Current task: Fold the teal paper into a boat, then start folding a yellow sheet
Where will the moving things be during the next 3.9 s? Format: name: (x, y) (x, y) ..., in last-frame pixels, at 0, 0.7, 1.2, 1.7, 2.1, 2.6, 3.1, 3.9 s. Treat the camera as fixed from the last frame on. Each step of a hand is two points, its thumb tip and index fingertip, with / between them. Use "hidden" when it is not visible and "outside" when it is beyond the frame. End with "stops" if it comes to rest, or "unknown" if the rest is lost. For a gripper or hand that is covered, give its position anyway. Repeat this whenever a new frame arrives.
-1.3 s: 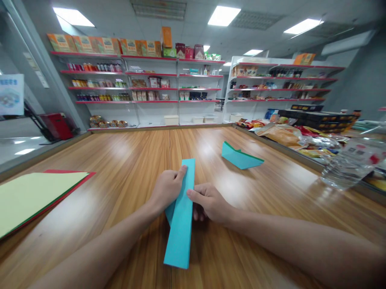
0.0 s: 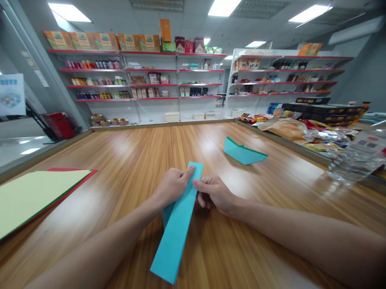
partly folded teal paper sheet: (181, 214) (176, 219) (182, 218) (181, 221) (180, 222) (176, 221) (185, 204) (179, 200)
left hand: (195, 168)/(181, 187) (198, 169)/(196, 195) (193, 167)/(190, 189) (189, 164)/(183, 185) (189, 164)/(183, 185) (184, 161)/(181, 183) (179, 161)/(177, 183) (175, 158)/(170, 179)
right hand: (193, 181)/(200, 199) (198, 176)/(200, 196) (194, 175)/(198, 196) (189, 192)/(196, 219) (187, 203)/(196, 240) (177, 221)/(196, 256) (188, 197)/(202, 216) (178, 220)/(197, 254)

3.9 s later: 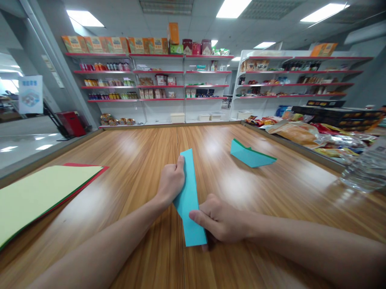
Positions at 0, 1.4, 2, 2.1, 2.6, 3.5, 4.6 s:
partly folded teal paper sheet: (189, 197) (193, 206) (190, 214) (189, 214) (187, 216) (190, 216) (190, 220)
left hand: (185, 156)/(179, 177) (194, 160)/(187, 181) (202, 167)/(189, 187) (203, 169)/(190, 188) (205, 172)/(193, 192) (192, 222)/(205, 184) (197, 207)/(202, 184)
right hand: (190, 215)/(206, 249) (193, 199)/(210, 227) (195, 199)/(212, 225) (197, 191)/(210, 214) (205, 176)/(214, 201) (205, 185)/(218, 198) (193, 250)/(220, 254)

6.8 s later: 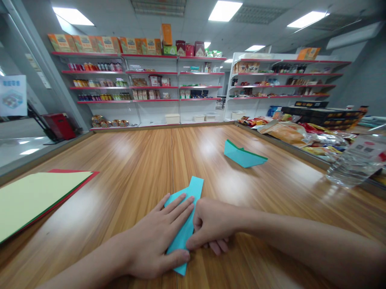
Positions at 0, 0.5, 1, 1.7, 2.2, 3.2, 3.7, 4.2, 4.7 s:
partly folded teal paper sheet: (186, 222) (187, 227) (188, 225) (187, 226) (187, 230) stops
left hand: (191, 261)/(199, 207) (187, 278)/(208, 218) (188, 279)/(213, 220) (186, 279)/(211, 219) (188, 278)/(211, 221) (189, 278)/(206, 212) (188, 281)/(206, 214) (190, 282)/(206, 217) unknown
right hand: (192, 248)/(208, 250) (191, 268)/(210, 264) (195, 266)/(209, 263) (196, 265)/(209, 262) (194, 261)/(209, 262) (203, 230)/(215, 233) (206, 215)/(217, 218) (208, 205)/(220, 208) (210, 198)/(220, 201)

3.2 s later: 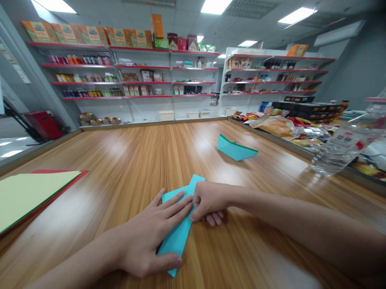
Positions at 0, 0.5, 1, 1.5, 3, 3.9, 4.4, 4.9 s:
partly folded teal paper sheet: (182, 222) (182, 223) (183, 223) (183, 223) (181, 217) (180, 218) (180, 218) (175, 211)
right hand: (195, 222)/(207, 223) (199, 207)/(209, 209) (201, 197)/(212, 200) (202, 191)/(212, 193) (193, 174)/(191, 177) (196, 220)/(195, 226) (199, 247)/(198, 251) (183, 201)/(187, 206)

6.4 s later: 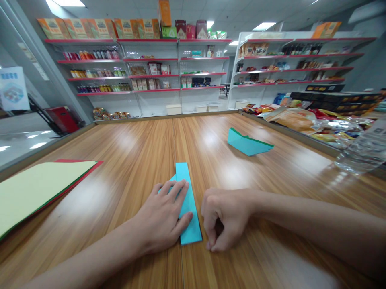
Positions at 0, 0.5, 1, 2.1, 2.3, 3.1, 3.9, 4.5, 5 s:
partly folded teal paper sheet: (187, 201) (186, 202) (186, 203) (186, 202) (186, 203) (186, 203) (190, 213) (192, 216) (191, 218)
left hand: (193, 213)/(189, 187) (192, 214)/(190, 188) (193, 213)/(191, 186) (193, 214)/(191, 189) (192, 214)/(190, 188) (196, 240)/(192, 189) (195, 267)/(206, 199) (200, 270)/(217, 205) (198, 272)/(212, 203)
right hand: (215, 253)/(213, 251) (199, 199)/(201, 204) (200, 211)/(203, 213) (195, 196)/(200, 202) (197, 207)/(201, 210) (202, 240)/(207, 241) (206, 249)/(216, 246) (206, 237)/(217, 239) (209, 209)/(217, 214)

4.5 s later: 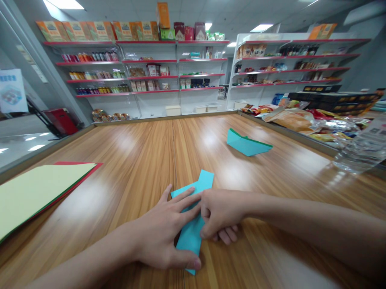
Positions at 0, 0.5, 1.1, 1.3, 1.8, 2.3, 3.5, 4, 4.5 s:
left hand: (202, 273)/(217, 207) (200, 275)/(213, 205) (190, 273)/(211, 207) (190, 272)/(212, 208) unknown
right hand: (207, 239)/(217, 241) (210, 211)/(218, 215) (210, 204)/(220, 207) (211, 200)/(222, 203) (215, 186)/(225, 188) (217, 179)/(227, 182) (215, 190)/(224, 192) (217, 178)/(226, 181) (213, 185)/(222, 189)

